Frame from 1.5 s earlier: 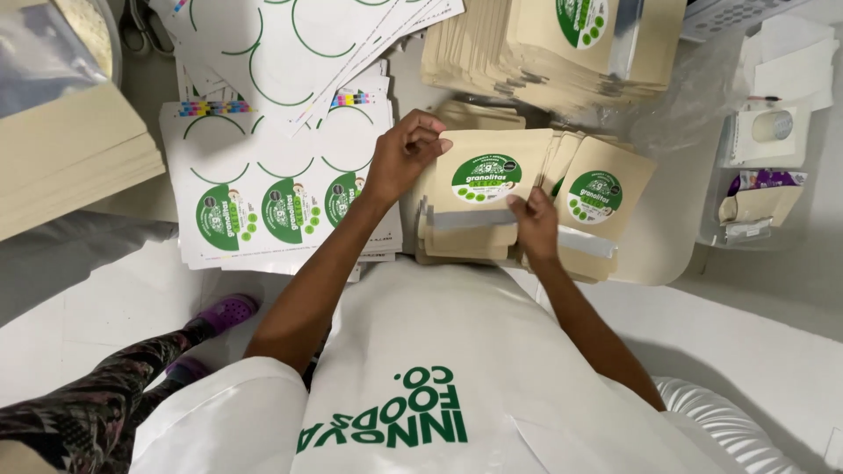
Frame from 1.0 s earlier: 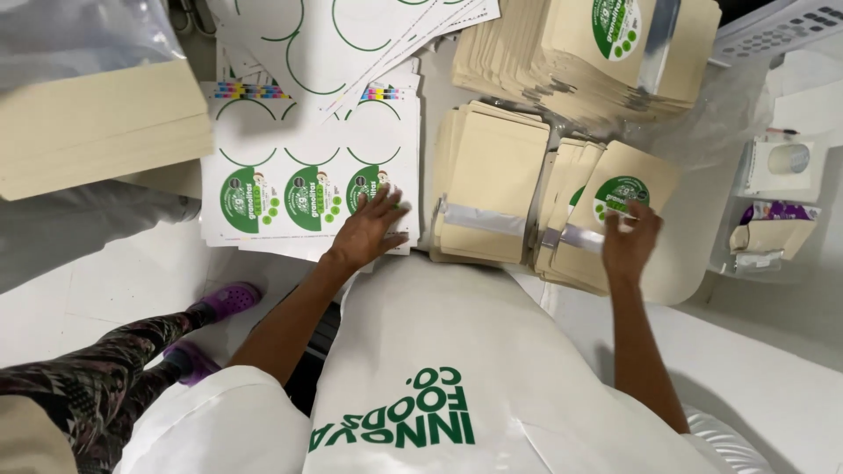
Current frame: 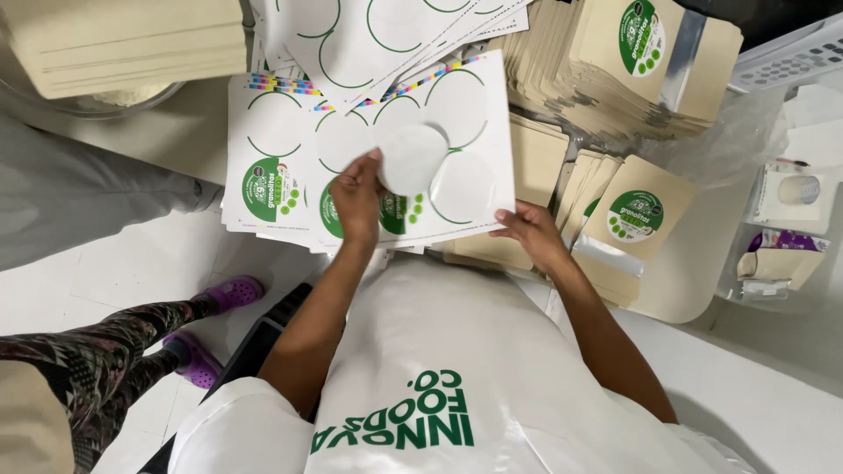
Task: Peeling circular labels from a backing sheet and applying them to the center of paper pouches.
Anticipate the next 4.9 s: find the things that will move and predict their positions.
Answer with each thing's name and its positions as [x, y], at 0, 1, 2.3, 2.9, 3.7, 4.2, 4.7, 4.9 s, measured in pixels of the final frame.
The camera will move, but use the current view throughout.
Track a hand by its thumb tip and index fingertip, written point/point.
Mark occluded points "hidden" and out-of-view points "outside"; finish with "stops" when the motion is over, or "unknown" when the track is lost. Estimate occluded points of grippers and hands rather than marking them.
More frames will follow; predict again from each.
kraft paper pouch: [529, 178] [529, 178] [529, 178] [529, 178] [529, 178] [536, 187] [634, 191] [634, 191]
white label backing sheet: [408, 155] [462, 142] [445, 29] [330, 22] stops
round green and white label: [412, 159] [552, 360] stops
round green and white label: [399, 211] [398, 180] [415, 306] [415, 306] [415, 306] [415, 306] [415, 306] [423, 307]
round green and white label: [335, 211] [388, 235] [226, 131] [465, 183] [519, 178] [532, 181] [628, 188] [628, 188]
left hand: [374, 157]/[380, 154] [378, 182]/[388, 182] [218, 146]/[228, 140] [461, 178]/[419, 138] [502, 147]/[499, 128] [517, 126]/[518, 116] [475, 122]/[471, 114] [475, 132]/[472, 127]
right hand: [496, 214]/[491, 203] [483, 212]/[477, 195] [437, 78]/[445, 59] [488, 173]/[490, 177] [548, 171]/[559, 171] [557, 207]/[580, 196] [475, 251]/[474, 268] [466, 274]/[466, 273]

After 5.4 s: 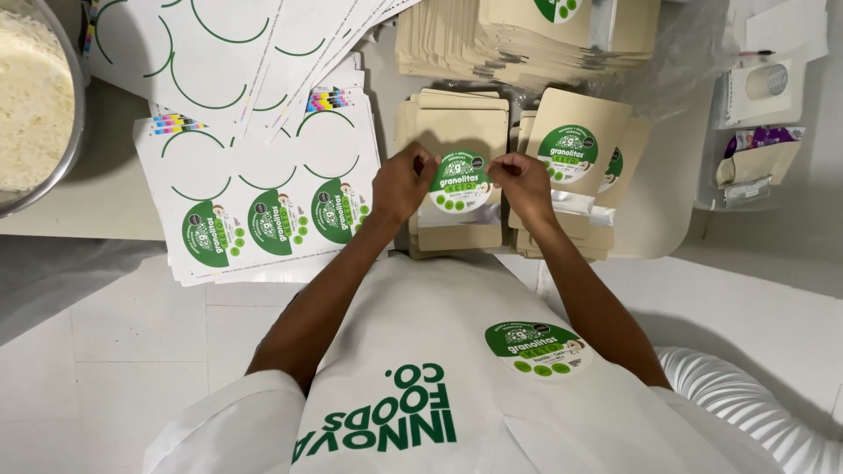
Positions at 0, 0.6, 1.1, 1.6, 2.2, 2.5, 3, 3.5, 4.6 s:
kraft paper pouch: [461, 175] [461, 175] [490, 166] [569, 171] [569, 171] [569, 171] [569, 171] hidden hidden
kraft paper pouch: hidden hidden hidden [459, 166] [459, 166] [459, 166] [464, 172] [571, 172] [571, 172]
white label backing sheet: [266, 192] [266, 192] [266, 192] [266, 192] [266, 192] [266, 192] [266, 192] [266, 192] [340, 192]
round green and white label: [536, 348] [536, 348] [536, 348] [529, 342] [465, 159] [460, 159] [464, 163] [572, 159] [572, 159]
round green and white label: [460, 182] [452, 167] [487, 158] [566, 160] [566, 160] [566, 160] [566, 160] hidden hidden
round green and white label: [340, 211] [340, 211] [340, 211] [340, 211] [340, 211] [340, 211] [340, 211] [340, 211] [383, 209]
round green and white label: [278, 221] [278, 221] [278, 221] [278, 221] [278, 221] [278, 221] [278, 221] [278, 221] [342, 213]
round green and white label: [213, 233] [213, 233] [213, 233] [213, 233] [213, 233] [213, 233] [213, 233] [213, 233] [287, 239]
left hand: [433, 158]/[428, 165] [429, 132]/[432, 111] [426, 120]/[424, 104] [432, 179]/[432, 167] [444, 139]/[436, 150] [429, 143]/[424, 145] [433, 115]/[433, 105] [379, 264]/[378, 218] [351, 220]/[363, 231]
right hand: [487, 167]/[486, 166] [446, 179]/[445, 149] [524, 175]/[531, 160] [536, 321]/[535, 335] [486, 141]/[496, 146] [481, 131]/[498, 130] [481, 196]/[509, 160] [610, 191]/[635, 179] [419, 228]/[415, 217]

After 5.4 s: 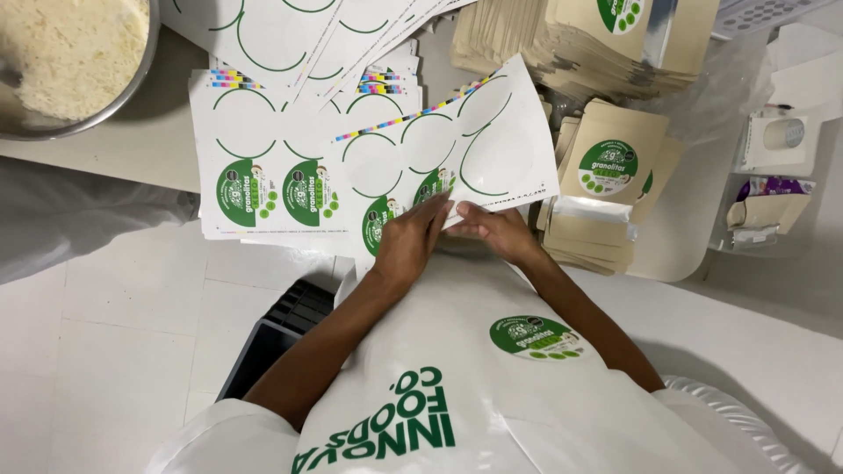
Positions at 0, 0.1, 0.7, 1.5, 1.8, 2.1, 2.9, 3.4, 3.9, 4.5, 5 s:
kraft paper pouch: [490, 177] [490, 177] [490, 177] [490, 177] [490, 177] [490, 177] [490, 177] [490, 177] [522, 173] [623, 183] [623, 183]
white label backing sheet: [441, 161] [442, 159] [446, 135] [495, 80] [350, 51] [308, 7] stops
round green and white label: [435, 190] [434, 190] [368, 168] [407, 305] [407, 305] [407, 305] [407, 305] [407, 305] [407, 305] [427, 275] [497, 152]
round green and white label: [382, 225] [382, 226] [391, 225] [383, 152] [229, 123] [333, 128] [503, 148] [505, 141] [527, 157] [627, 174] [627, 174]
left hand: [451, 209]/[450, 196] [445, 208]/[445, 197] [341, 173]/[341, 166] [363, 168]/[370, 164] [172, 125]/[187, 112] [314, 169]/[298, 131] [491, 135]/[477, 137] [476, 108]/[481, 81] [497, 99]/[494, 84] [464, 97]/[462, 91] [496, 126]/[483, 133]
right hand: [459, 208]/[454, 194] [460, 209]/[456, 192] [504, 192]/[506, 167] [426, 175]/[418, 163] [405, 91]/[408, 79] [391, 68]/[379, 126] [535, 144]/[535, 150] [485, 152]/[490, 120] [571, 170]/[583, 158] [480, 228]/[473, 229] [535, 135]/[540, 138]

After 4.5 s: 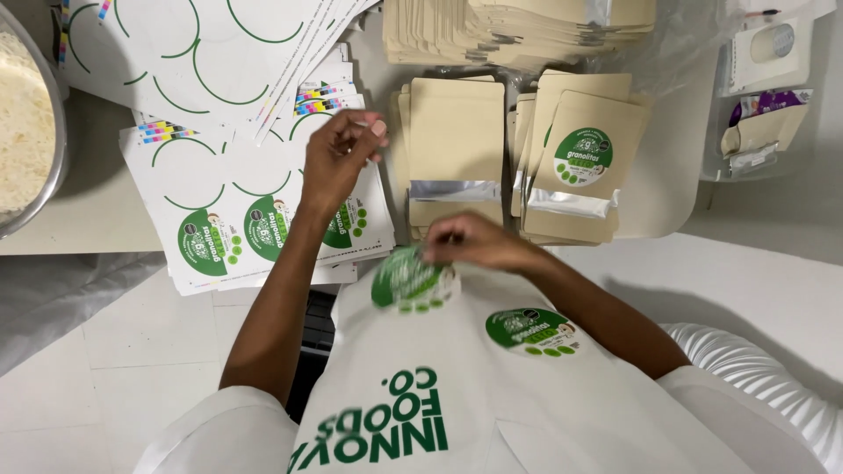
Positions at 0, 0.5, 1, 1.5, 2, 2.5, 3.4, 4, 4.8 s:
kraft paper pouch: [456, 153] [456, 153] [456, 153] [555, 141] [567, 151] [567, 151] [567, 151] hidden hidden
kraft paper pouch: hidden hidden hidden [459, 157] [459, 157] [459, 157] [455, 163] [576, 159] [578, 162]
white label backing sheet: [259, 195] [259, 195] [259, 195] [259, 195] [259, 195] [259, 195] [259, 195] [259, 195] [319, 212]
round green and white label: [532, 330] [532, 330] [532, 330] [532, 330] [538, 309] [466, 156] [456, 150] [580, 146] [580, 149]
round green and white label: [412, 279] [458, 141] [453, 144] [555, 131] [567, 141] [567, 141] [567, 141] hidden hidden
round green and white label: [342, 221] [342, 221] [342, 221] [342, 221] [342, 221] [342, 221] [342, 221] [342, 221] [382, 205]
round green and white label: [270, 228] [270, 228] [270, 228] [270, 228] [270, 228] [270, 228] [270, 228] [270, 228] [332, 232]
round green and white label: [208, 242] [208, 242] [208, 242] [208, 242] [208, 242] [208, 242] [208, 242] [208, 242] [276, 246]
left hand: [380, 128]/[380, 118] [435, 134]/[424, 143] [418, 115]/[412, 77] [455, 166]/[456, 139] [469, 281]/[476, 276] [441, 140]/[436, 151] [414, 112]/[425, 97] [374, 263]/[371, 212] [369, 246]/[369, 235]
right hand: [428, 261]/[424, 259] [482, 130]/[488, 132] [437, 190]/[430, 156] [590, 163]/[607, 142] [565, 282]/[557, 288] [494, 135]/[494, 141] [452, 222]/[449, 189] [614, 164]/[646, 144] [386, 246]/[380, 234]

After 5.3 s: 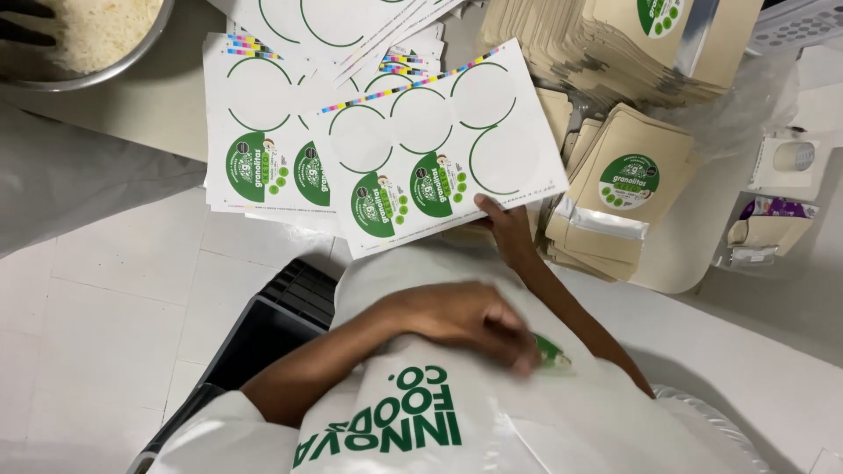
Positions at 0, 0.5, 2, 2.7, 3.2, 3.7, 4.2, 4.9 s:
kraft paper pouch: [553, 125] [553, 125] [553, 125] [553, 125] [553, 125] [590, 134] [485, 128] [635, 172]
white label backing sheet: [441, 147] [465, 140] outside stops
round green and white label: [543, 353] [553, 331] stops
round green and white label: [437, 183] [438, 173] [433, 308] stops
round green and white label: [379, 204] hidden [361, 101] [523, 150] [520, 141] [569, 142] [459, 130] [634, 164]
left hand: [531, 367]/[535, 363] [428, 177]/[433, 181] [330, 135]/[319, 102] [507, 136]/[494, 144] [482, 106]/[495, 82] [518, 90]/[513, 68] [480, 126]/[431, 99] [425, 119]/[408, 108]
right hand: [475, 196]/[483, 183] [481, 201]/[475, 186] [418, 33]/[399, 86] [543, 146]/[548, 149] [509, 156]/[505, 128] [599, 174]/[610, 165] [564, 182]/[569, 169] [649, 224]/[677, 220]

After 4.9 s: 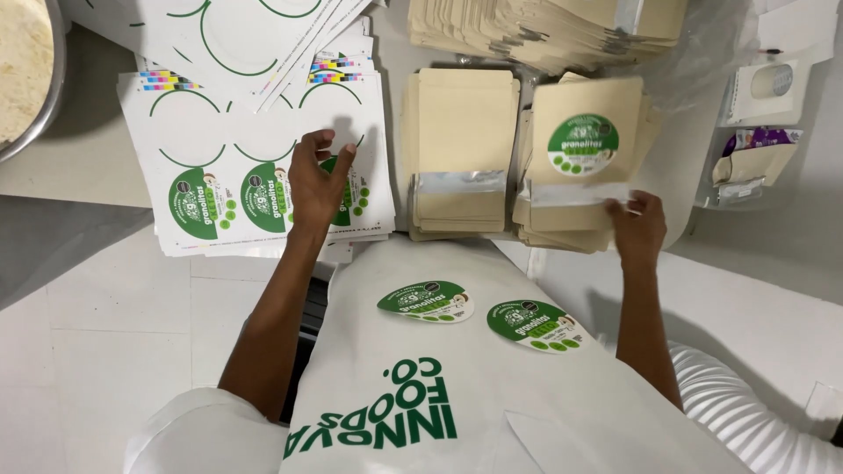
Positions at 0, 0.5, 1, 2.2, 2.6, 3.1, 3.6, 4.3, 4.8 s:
kraft paper pouch: hidden hidden hidden [478, 145] [478, 145] [478, 145] [473, 154] [584, 177] [584, 177]
white label backing sheet: [261, 165] [261, 165] [261, 165] [261, 165] [261, 165] [261, 165] [261, 165] [268, 172] [337, 172]
round green and white label: [535, 325] [535, 325] [535, 325] [535, 325] [544, 201] [469, 140] [472, 142] [588, 164] [588, 164]
round green and white label: [425, 302] [427, 280] [466, 139] [591, 155] [591, 155] [591, 155] [591, 155] hidden hidden
left hand: [348, 145]/[330, 135] [389, 133]/[379, 134] [454, 121]/[442, 134] [505, 273]/[510, 271] [477, 170]/[490, 198] [453, 120]/[446, 118] [443, 96]/[445, 87] [368, 240]/[368, 233] [394, 220]/[396, 212]
right hand: [607, 203]/[635, 194] [452, 249]/[446, 251] [490, 119]/[495, 118] [590, 248]/[566, 261] [559, 179]/[563, 186] [492, 124]/[505, 130] [469, 199]/[480, 159] [526, 178]/[523, 175] [408, 222]/[399, 210]

